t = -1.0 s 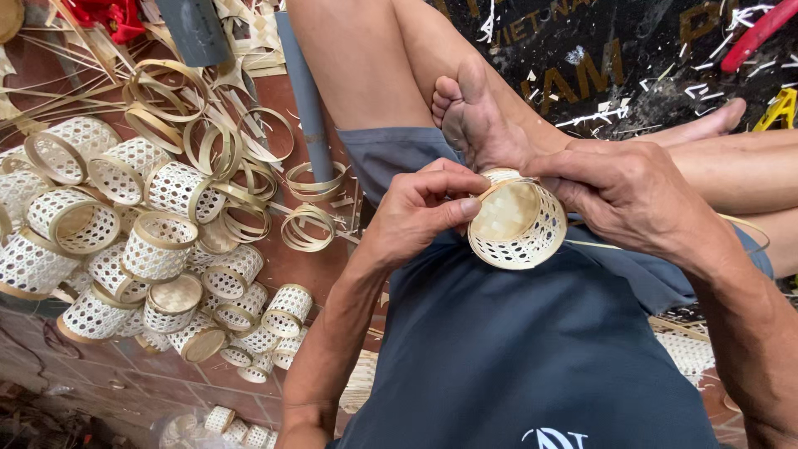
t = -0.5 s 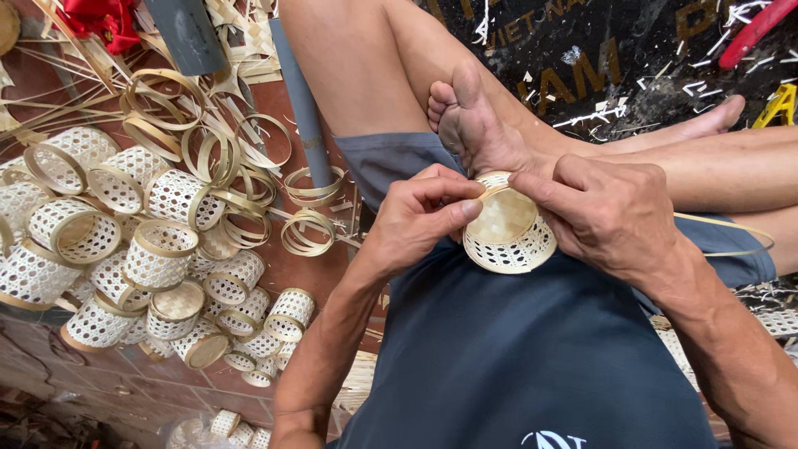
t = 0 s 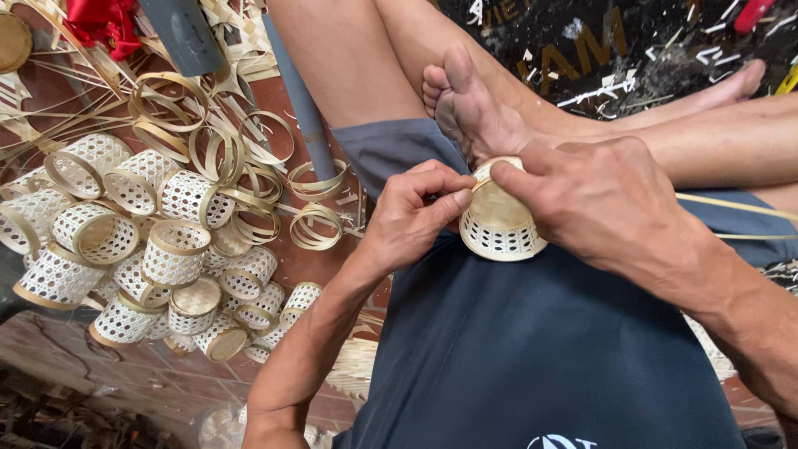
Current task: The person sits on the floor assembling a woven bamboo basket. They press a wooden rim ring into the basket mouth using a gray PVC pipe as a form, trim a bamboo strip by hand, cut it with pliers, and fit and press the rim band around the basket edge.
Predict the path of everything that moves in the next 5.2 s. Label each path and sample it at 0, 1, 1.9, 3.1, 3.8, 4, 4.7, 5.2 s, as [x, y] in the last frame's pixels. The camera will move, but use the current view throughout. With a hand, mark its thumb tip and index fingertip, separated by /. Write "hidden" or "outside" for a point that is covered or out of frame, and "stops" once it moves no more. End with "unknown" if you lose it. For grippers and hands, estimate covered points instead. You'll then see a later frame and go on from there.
small woven bamboo basket: [501, 215] [507, 208] outside outside [591, 8] [590, 33] outside [582, 7]
long thin bamboo strip: [729, 205] [755, 174] outside outside outside outside outside outside
left hand: [466, 195]/[477, 188] [467, 186]/[472, 181] outside outside [548, 7]/outside [570, 2]/outside outside outside
right hand: [533, 197]/[505, 171] [522, 175]/[533, 137] outside outside outside outside outside outside

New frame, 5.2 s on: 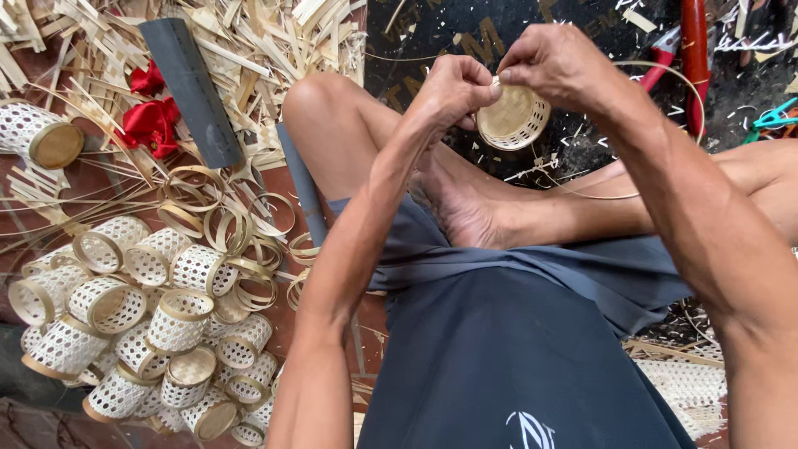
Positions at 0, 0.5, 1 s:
long thin bamboo strip: [696, 95] [577, 230] [536, 250]
left hand: [500, 90]/[491, 90] [483, 92]/[474, 87] [488, 91]/[478, 85]
right hand: [506, 74]/[507, 66] [516, 56]/[519, 49] [511, 62]/[514, 56]

